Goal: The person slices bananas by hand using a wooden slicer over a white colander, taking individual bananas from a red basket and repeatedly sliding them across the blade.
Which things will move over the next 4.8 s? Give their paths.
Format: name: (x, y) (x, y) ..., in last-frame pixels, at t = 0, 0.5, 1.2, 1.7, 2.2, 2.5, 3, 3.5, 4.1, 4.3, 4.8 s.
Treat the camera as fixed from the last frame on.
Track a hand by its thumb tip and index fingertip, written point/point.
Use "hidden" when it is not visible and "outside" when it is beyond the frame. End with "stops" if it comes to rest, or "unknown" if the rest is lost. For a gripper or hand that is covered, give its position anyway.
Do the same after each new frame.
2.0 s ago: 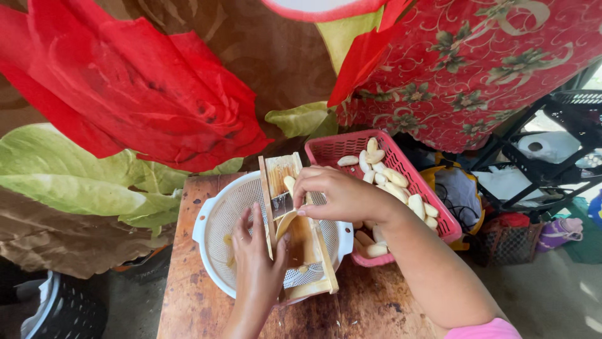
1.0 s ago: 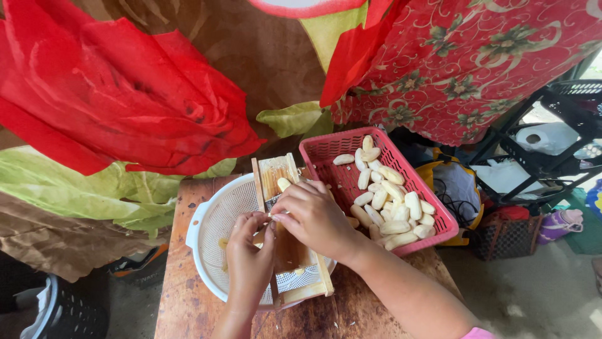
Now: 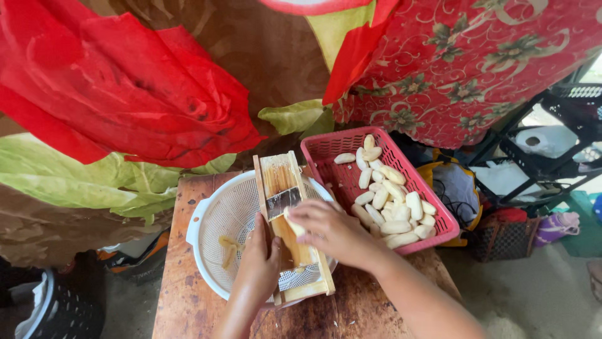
peeled banana: (295, 222) (297, 223) (294, 213) (293, 198) (302, 239) (297, 203) (297, 228) (293, 201) (290, 188) (297, 220) (296, 212)
right hand: (302, 237)/(290, 214) (298, 248)/(292, 219) (295, 232)/(287, 205) (292, 210)/(285, 190) (297, 250)/(294, 223) (295, 221)/(290, 199) (296, 244)/(290, 219) (292, 212)/(286, 199) (286, 200)/(282, 183) (293, 231)/(289, 212) (294, 228)/(289, 210)

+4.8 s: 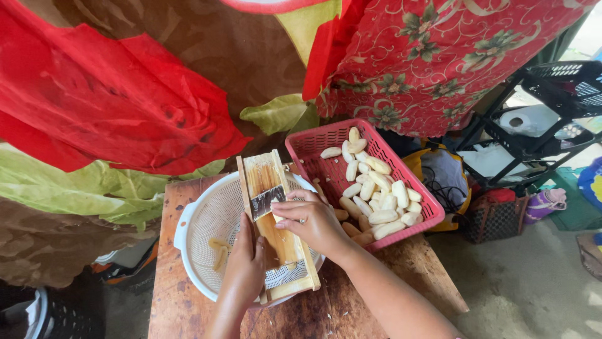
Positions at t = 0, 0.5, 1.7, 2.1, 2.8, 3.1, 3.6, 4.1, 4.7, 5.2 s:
peeled banana: (277, 212) (280, 225) (276, 200) (278, 216) (277, 210) (279, 209) (280, 215) (279, 201) (271, 139) hidden
right hand: (280, 228)/(274, 211) (283, 243)/(276, 227) (277, 211)/(271, 199) (280, 228)/(273, 214) (280, 215)/(276, 205) (279, 218)/(275, 207) (282, 222)/(279, 211) (278, 205)/(279, 198) (270, 145)/(269, 140) (323, 146)/(327, 144)

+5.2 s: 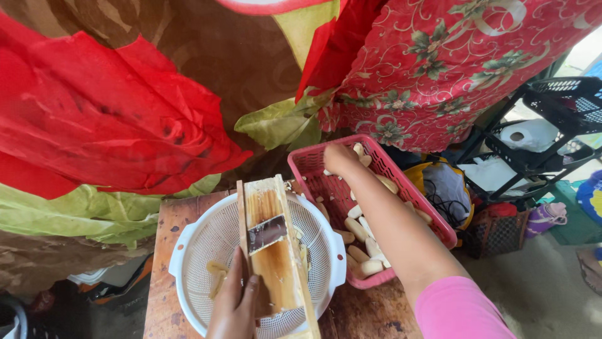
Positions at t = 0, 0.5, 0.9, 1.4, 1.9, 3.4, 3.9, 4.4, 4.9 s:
wooden slicer: (277, 256) (280, 259) (280, 260) (278, 253) (281, 258) (282, 259) (285, 265) (271, 260) (281, 267)
peeled banana: (330, 170) (323, 163) (291, 269) (288, 247) (288, 253) (278, 218) (292, 286) (265, 233) (270, 210)
right hand: (326, 162)/(330, 160) (321, 167)/(323, 159) (287, 279)/(287, 256) (281, 227)/(278, 219) (294, 274)/(282, 244) (279, 231)/(274, 209) (297, 304)/(289, 273) (267, 244)/(261, 221) (269, 219)/(265, 197)

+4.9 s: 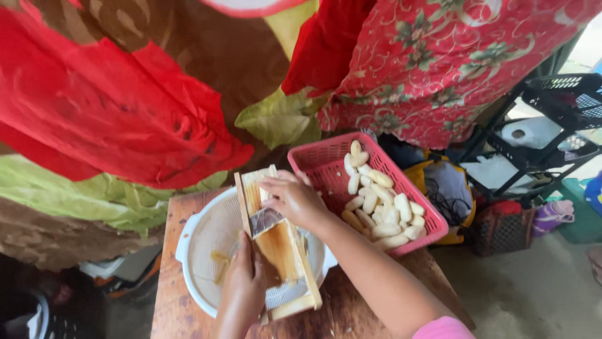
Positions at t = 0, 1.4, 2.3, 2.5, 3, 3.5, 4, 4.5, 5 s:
wooden slicer: (276, 242) (281, 237) (285, 234) (281, 230) (282, 233) (281, 236) stops
peeled banana: (266, 193) hidden (286, 242) (277, 217) (277, 200) (278, 203) (287, 228) (285, 224) (275, 189)
right hand: (266, 201)/(262, 181) (271, 210)/(263, 199) (286, 260)/(279, 232) (279, 236)/(271, 215) (280, 217)/(275, 197) (265, 205)/(267, 202) (286, 244)/(278, 220) (285, 248)/(279, 218) (274, 208)/(270, 183)

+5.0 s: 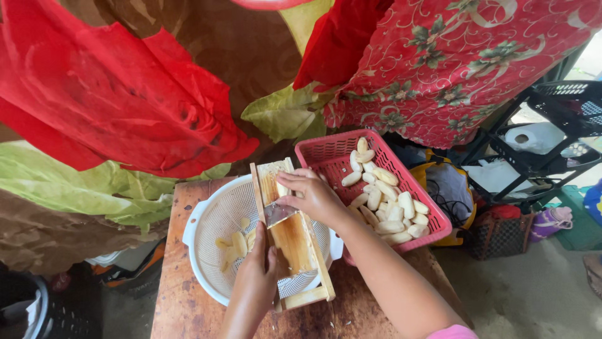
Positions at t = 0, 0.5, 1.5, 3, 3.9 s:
peeled banana: (283, 186) (284, 205) (287, 224) (291, 235) (287, 203)
right hand: (281, 204)/(279, 179) (286, 217)/(279, 197) (289, 238)/(282, 214) (294, 247)/(288, 225) (290, 213)/(285, 194)

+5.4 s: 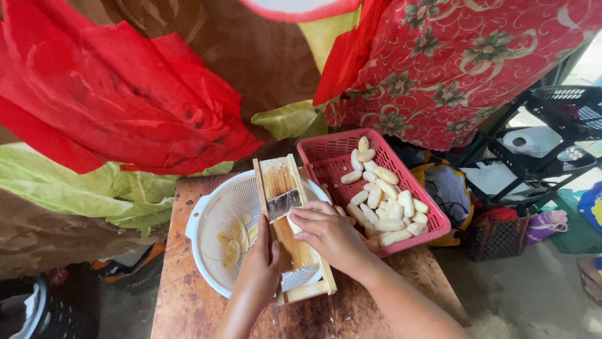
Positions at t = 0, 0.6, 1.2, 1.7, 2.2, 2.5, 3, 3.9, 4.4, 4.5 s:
peeled banana: (294, 222) (286, 189) (295, 220) (291, 185) (286, 187) (286, 187) (286, 187) (287, 221) (280, 201) (280, 199)
left hand: (276, 243)/(260, 216) (277, 242)/(259, 214) (276, 245)/(259, 216) (276, 244)/(260, 216) (276, 241)/(259, 214) (276, 241)/(260, 213) (265, 244)/(250, 216) stops
right hand: (297, 241)/(292, 216) (288, 202)/(283, 183) (295, 233)/(289, 215) (289, 199)/(285, 184) (299, 210)/(297, 201) (301, 203)/(301, 199) (302, 202)/(301, 195) (289, 239)/(285, 217) (281, 214)/(277, 195) (279, 210)/(276, 191)

